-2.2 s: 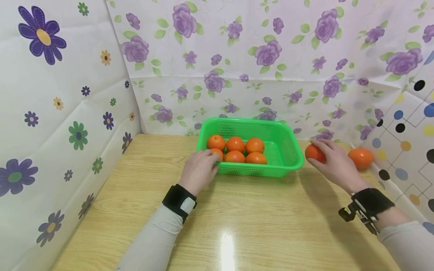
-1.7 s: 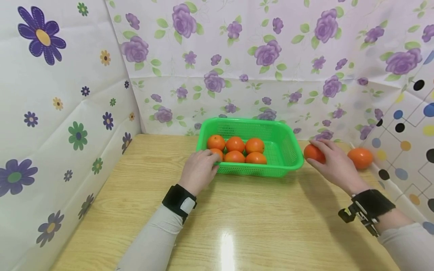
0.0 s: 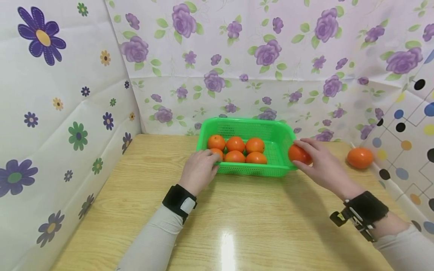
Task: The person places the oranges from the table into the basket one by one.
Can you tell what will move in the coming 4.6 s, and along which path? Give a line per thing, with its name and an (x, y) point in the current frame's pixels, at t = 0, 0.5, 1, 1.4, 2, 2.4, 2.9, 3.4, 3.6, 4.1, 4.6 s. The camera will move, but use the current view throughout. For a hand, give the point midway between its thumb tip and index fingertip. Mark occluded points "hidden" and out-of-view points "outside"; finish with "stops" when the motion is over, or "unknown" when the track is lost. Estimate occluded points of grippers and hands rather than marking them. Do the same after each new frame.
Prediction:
orange: (300, 154) (295, 155) (288, 154) (284, 153) (279, 153) (278, 153) (278, 155) stops
right hand: (289, 152) (284, 153) (277, 152) (274, 151) (270, 150) (268, 151) (268, 152) (267, 155) stops

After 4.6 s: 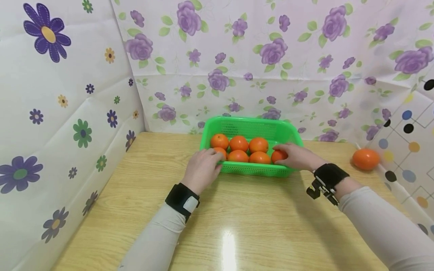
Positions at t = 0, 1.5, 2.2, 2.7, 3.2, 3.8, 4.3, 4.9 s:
right hand: (270, 156) (268, 156) (268, 156) (268, 156) (267, 154) (274, 147) (281, 146) (289, 145)

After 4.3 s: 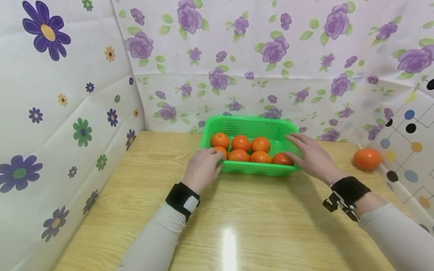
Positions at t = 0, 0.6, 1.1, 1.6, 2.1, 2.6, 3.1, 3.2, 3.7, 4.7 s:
right hand: (282, 145) (290, 144) (299, 142) (307, 140) (315, 139) (321, 138) (328, 137) (330, 137) (343, 139) (356, 143)

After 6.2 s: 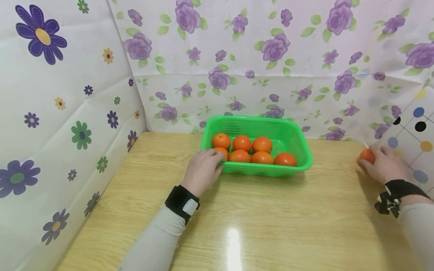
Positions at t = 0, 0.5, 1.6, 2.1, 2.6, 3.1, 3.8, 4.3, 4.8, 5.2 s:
orange: (372, 159) (369, 158) (366, 161) (361, 161) (354, 159) (344, 156) (333, 151) (327, 148) (321, 145) (315, 142)
right hand: (360, 151) (358, 153) (355, 157) (350, 158) (341, 154) (332, 152) (322, 148) (315, 145) (310, 143) (305, 140)

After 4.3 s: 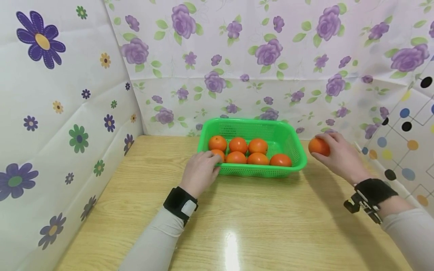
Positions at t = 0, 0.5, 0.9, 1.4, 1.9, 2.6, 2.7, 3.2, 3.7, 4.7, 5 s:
orange: (319, 148) (314, 145) (308, 142) (299, 141) (291, 141) (283, 143) (282, 143) (280, 143) (279, 143) stops
right hand: (309, 145) (304, 144) (299, 141) (290, 139) (281, 141) (274, 142) (273, 142) (271, 142) (269, 142) stops

